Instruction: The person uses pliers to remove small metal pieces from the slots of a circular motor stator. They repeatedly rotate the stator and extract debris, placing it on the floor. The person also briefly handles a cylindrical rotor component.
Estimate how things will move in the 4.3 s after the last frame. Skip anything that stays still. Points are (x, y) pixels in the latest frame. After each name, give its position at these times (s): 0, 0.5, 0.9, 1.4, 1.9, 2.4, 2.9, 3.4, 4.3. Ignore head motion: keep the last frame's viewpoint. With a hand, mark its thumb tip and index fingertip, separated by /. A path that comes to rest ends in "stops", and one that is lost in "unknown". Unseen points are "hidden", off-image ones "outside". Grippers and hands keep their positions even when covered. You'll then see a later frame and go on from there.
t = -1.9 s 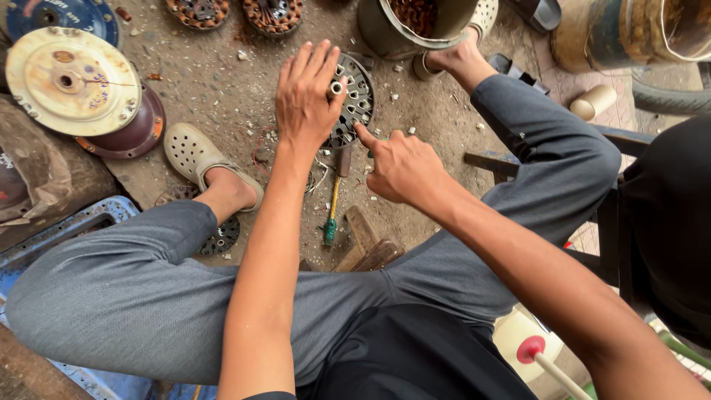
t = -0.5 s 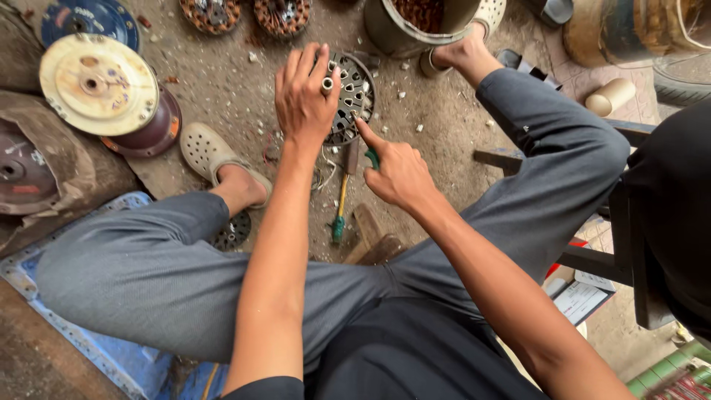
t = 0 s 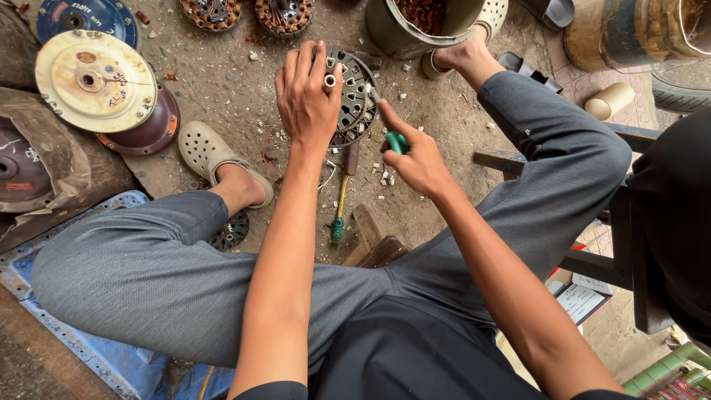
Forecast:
green-handled needle-nose pliers: (393, 138) (397, 176) (386, 160) (389, 145) (384, 196) (394, 166) (396, 177) (395, 174) (358, 131)
left hand: (336, 68)/(319, 47) (335, 71)/(317, 50) (334, 69)/(317, 47) (333, 69)/(317, 47) (332, 68)/(316, 47) (332, 75)/(327, 49) (336, 64)/(344, 69) (337, 49)/(346, 86) (331, 49)/(305, 72)
right hand: (388, 160)/(381, 103) (399, 197)/(381, 159) (404, 180)/(367, 158) (396, 163)/(370, 154) (398, 213)/(376, 203) (396, 184)/(383, 169) (395, 196)/(390, 189) (393, 212)/(386, 154) (381, 150)/(338, 137)

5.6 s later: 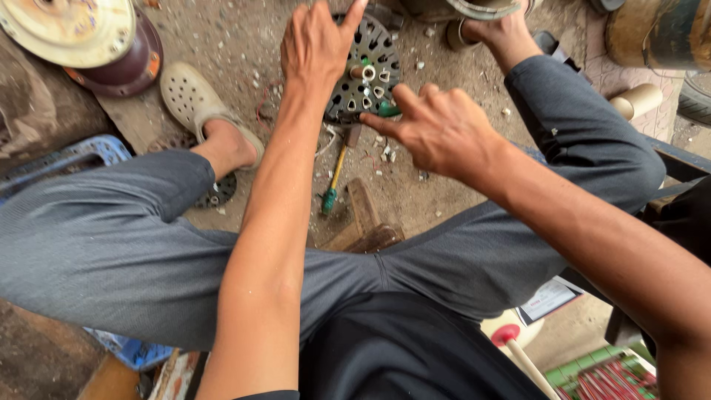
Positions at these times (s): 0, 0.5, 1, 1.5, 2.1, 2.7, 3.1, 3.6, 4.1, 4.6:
round slotted metal stator with shaft: (353, 71) (355, 63) (349, 67) (350, 67) (354, 66) (353, 67) (350, 65) (348, 66) (355, 75) (383, 83)
green-handled needle-nose pliers: (386, 111) (386, 137) (374, 138) (368, 125) (371, 152) (428, 163) (487, 176) (413, 187) (428, 187) (427, 220)
left hand: (364, 6)/(324, 12) outside/(327, 25) (359, 2)/(321, 21) (359, 0)/(321, 15) outside (364, 2)/(324, 20) outside/(321, 12) outside/(315, 17) (371, 69)/(360, 53) (323, 33)/(356, 50)
right hand: (410, 128)/(363, 114) (404, 170)/(365, 122) (383, 183)/(359, 123) (388, 165)/(354, 114) (391, 187)/(366, 136) (361, 151)/(367, 140) (436, 175)/(522, 141) (410, 217)/(401, 176) (428, 226)/(411, 182) (419, 265)/(414, 204)

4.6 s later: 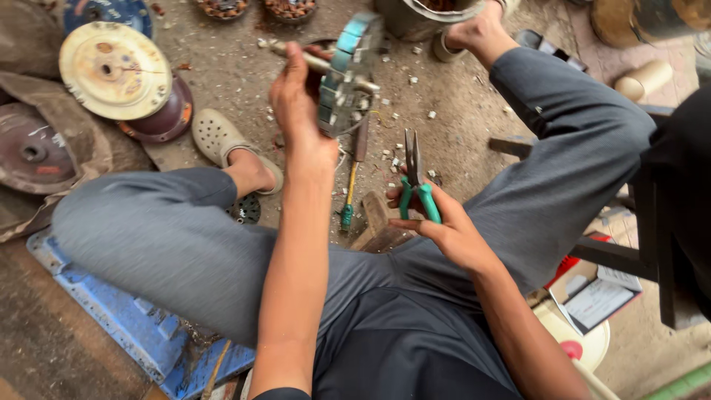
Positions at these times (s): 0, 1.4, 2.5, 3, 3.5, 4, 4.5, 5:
round slotted metal stator with shaft: (344, 74) (382, 117) (391, 125) (395, 125) (416, 145) (397, 124) (377, 114) (379, 114)
green-handled needle-nose pliers: (416, 183) (393, 247) (396, 251) (397, 251) (407, 255) (398, 246) (407, 253) (383, 250)
left hand: (289, 47)/(318, 56) (299, 69)/(342, 79) (311, 73)/(350, 93) (315, 73)/(357, 90) (325, 74)/(368, 95) (323, 71)/(362, 89) (314, 78)/(341, 87) (311, 79)/(335, 86)
right hand: (419, 226)/(401, 173) (420, 261)/(379, 223) (426, 263)/(380, 234) (430, 263)/(384, 233) (436, 263)/(393, 245) (426, 255)/(390, 229) (421, 277)/(399, 232) (409, 273)/(382, 223)

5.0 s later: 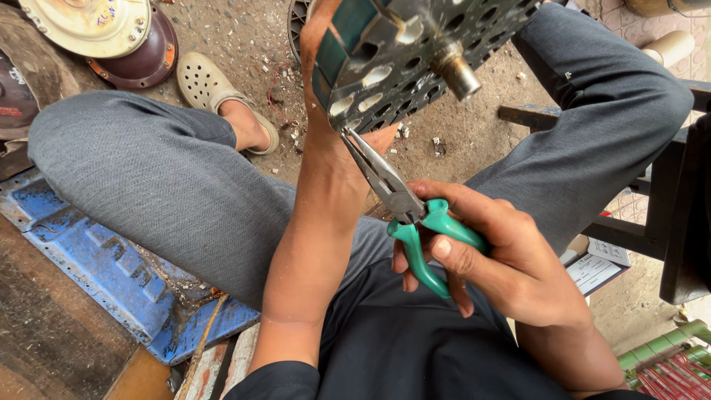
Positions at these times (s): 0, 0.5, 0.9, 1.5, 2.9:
round slotted metal stator with shaft: (431, 47) (438, 52) (418, 40) (362, 12) hidden
green-handled needle-nose pliers: (412, 214) (421, 210) (413, 216) (487, 138) (364, 52)
left hand: outside/(382, 3) outside outside/(357, 1) outside/(326, 8) unknown
right hand: (443, 242)/(413, 184) (453, 238)/(424, 183) (430, 242)/(399, 199) (473, 176)/(489, 121) (369, 85)/(346, 35)

